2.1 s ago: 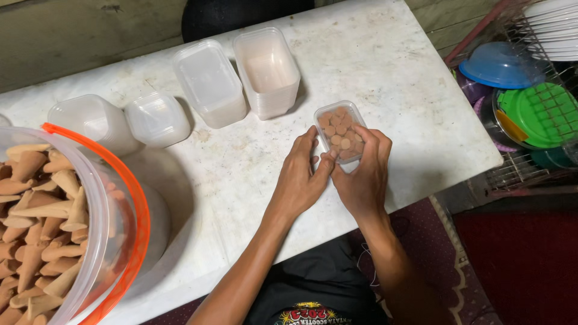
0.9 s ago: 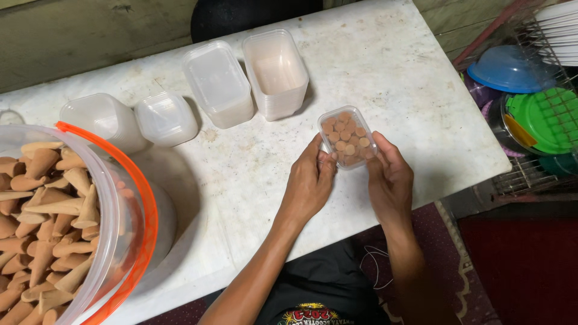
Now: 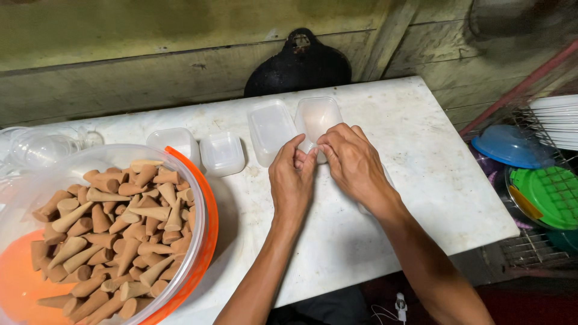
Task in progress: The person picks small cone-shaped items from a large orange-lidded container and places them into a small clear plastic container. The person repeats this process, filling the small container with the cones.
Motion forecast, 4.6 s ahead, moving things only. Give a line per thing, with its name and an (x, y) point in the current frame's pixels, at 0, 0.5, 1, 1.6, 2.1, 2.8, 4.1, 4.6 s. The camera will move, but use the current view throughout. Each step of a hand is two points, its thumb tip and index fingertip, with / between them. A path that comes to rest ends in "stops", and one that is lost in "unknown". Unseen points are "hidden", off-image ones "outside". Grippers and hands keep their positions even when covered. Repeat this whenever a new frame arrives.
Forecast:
open small clear plastic box: (320, 120) (327, 118) (291, 248) (292, 237) (291, 248) (282, 251) stops
left hand: (314, 152)/(303, 138) (293, 152)/(288, 141) (266, 253)/(261, 227) (262, 259)/(259, 249) (262, 261)/(259, 245) outside/(209, 305) (51, 295)/(70, 299) (90, 282)/(82, 278)
right hand: (323, 145)/(320, 146) (343, 140)/(335, 139) (317, 251)/(309, 248) (321, 246)/(326, 238) (323, 248)/(321, 232) (259, 249)/(263, 248) (82, 295)/(95, 284) (117, 283)/(88, 255)

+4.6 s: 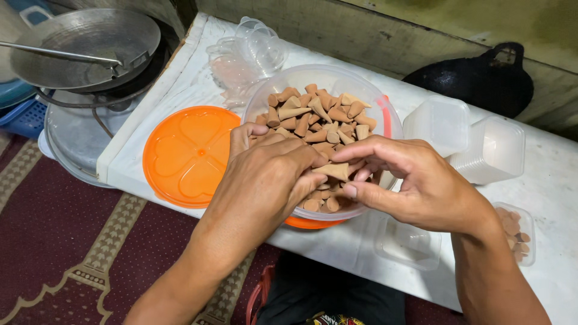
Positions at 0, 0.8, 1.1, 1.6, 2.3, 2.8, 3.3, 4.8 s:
tan incense cone: (333, 171) (400, 225) (417, 238) (390, 229) (385, 229) stops
left hand: (327, 178)/(318, 171) (454, 230)/(452, 242) (403, 240)/(405, 209) (386, 239)/(384, 214) (386, 242)/(386, 215) (382, 240)/(374, 203) (371, 277)/(367, 265) (306, 170)/(292, 174)
right hand: (348, 191)/(334, 157) (442, 254)/(444, 233) (418, 243)/(418, 235) (393, 235)/(390, 224) (391, 237)/(384, 232) (416, 235)/(401, 227) (396, 241)/(393, 230) (317, 168)/(317, 175)

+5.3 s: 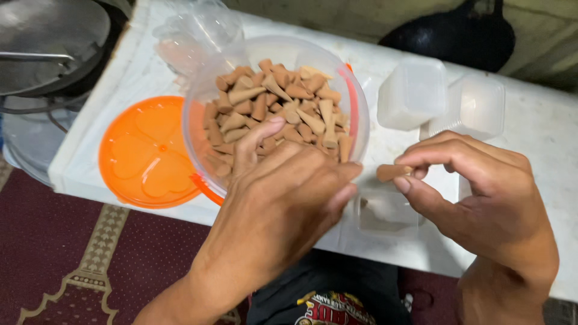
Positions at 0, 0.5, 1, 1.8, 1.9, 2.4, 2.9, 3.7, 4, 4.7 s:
brown incense cone: (393, 172) (386, 209) (375, 203) stops
left hand: (350, 187)/(356, 173) (376, 223)/(381, 193) (363, 213)/(370, 192) (373, 216)/(375, 184) (375, 215)/(375, 179) (392, 249)/(378, 251) (241, 169)/(243, 155) (252, 165)/(238, 185) (252, 171)/(254, 182) (391, 243)/(411, 230)
right hand: (396, 176)/(398, 169) (393, 216)/(390, 208) (380, 209)/(377, 204) (393, 212)/(389, 206) (398, 210)/(392, 204) (413, 215)/(414, 207) (296, 180)/(290, 165) (297, 172)/(300, 186) (295, 176)/(309, 177) (423, 218)/(419, 203)

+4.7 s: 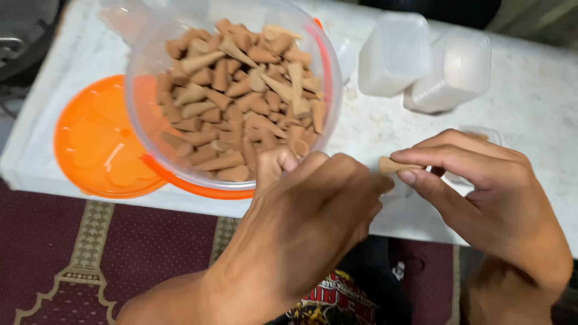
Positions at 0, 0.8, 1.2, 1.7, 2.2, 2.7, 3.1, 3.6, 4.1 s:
tan incense cone: (396, 165) (370, 168) (363, 171) (363, 171) (363, 171) (363, 171) (363, 171) (363, 171) hidden
brown incense cone: hidden hidden hidden hidden hidden (254, 115) (278, 93) (282, 96) (377, 146)
left hand: (367, 207)/(387, 192) (350, 181)/(362, 156) (360, 186)/(367, 151) (321, 230)/(310, 185) (223, 117)/(213, 131) (227, 122)/(224, 127) (243, 123)/(237, 121) (233, 129)/(236, 117) (366, 176)/(355, 123)
right hand: (403, 177)/(398, 162) (372, 174)/(374, 166) (386, 171)/(386, 164) (369, 145)/(368, 132) (260, 122)/(274, 134) (261, 106)/(269, 117) (290, 90)/(284, 86) (280, 101)/(281, 91) (404, 156)/(404, 146)

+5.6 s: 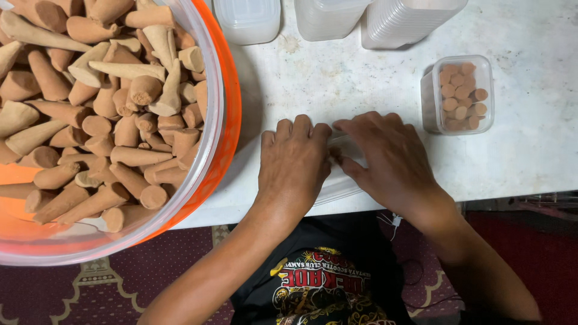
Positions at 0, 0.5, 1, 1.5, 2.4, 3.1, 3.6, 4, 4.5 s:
brown incense cone: (336, 153) (335, 155) (335, 154) (340, 155) (345, 153) stops
left hand: (320, 158)/(323, 137) (314, 165)/(318, 147) (308, 161)/(316, 155) (311, 163)/(317, 153) (312, 163)/(321, 148) outside/(164, 315) outside outside outside
right hand: (346, 159)/(337, 126) (343, 160)/(339, 132) (342, 163)/(346, 146) (345, 166)/(345, 134) (339, 159)/(342, 133) (319, 158)/(318, 163) (66, 147)/(58, 113) (85, 105)/(70, 77) (57, 123)/(100, 120)

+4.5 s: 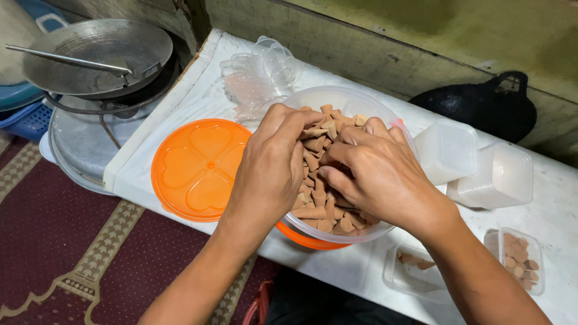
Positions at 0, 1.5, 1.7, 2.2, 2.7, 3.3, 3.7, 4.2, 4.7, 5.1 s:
brown incense cone: hidden (421, 268) (408, 262) (405, 266) (400, 265) (400, 265) (400, 265) (400, 265) hidden hidden
small bunch of incense cones: hidden hidden hidden hidden hidden hidden hidden (357, 189) (471, 229) (521, 241)
left hand: (288, 145)/(319, 117) (415, 292)/(415, 238) (418, 283)/(415, 240) (415, 282)/(414, 241) (419, 323)/(424, 281) (313, 155)/(330, 128) (313, 159)/(328, 132) (344, 181)/(354, 155) (468, 260)/(496, 229) (496, 258)/(496, 249)
right hand: (326, 167)/(331, 173) (424, 278)/(420, 267) (412, 276)/(410, 263) (407, 275)/(412, 276) (452, 269)/(456, 269) (344, 198)/(349, 216) (357, 201)/(358, 209) (363, 194)/(355, 180) (464, 232)/(469, 221) (520, 249)/(536, 241)

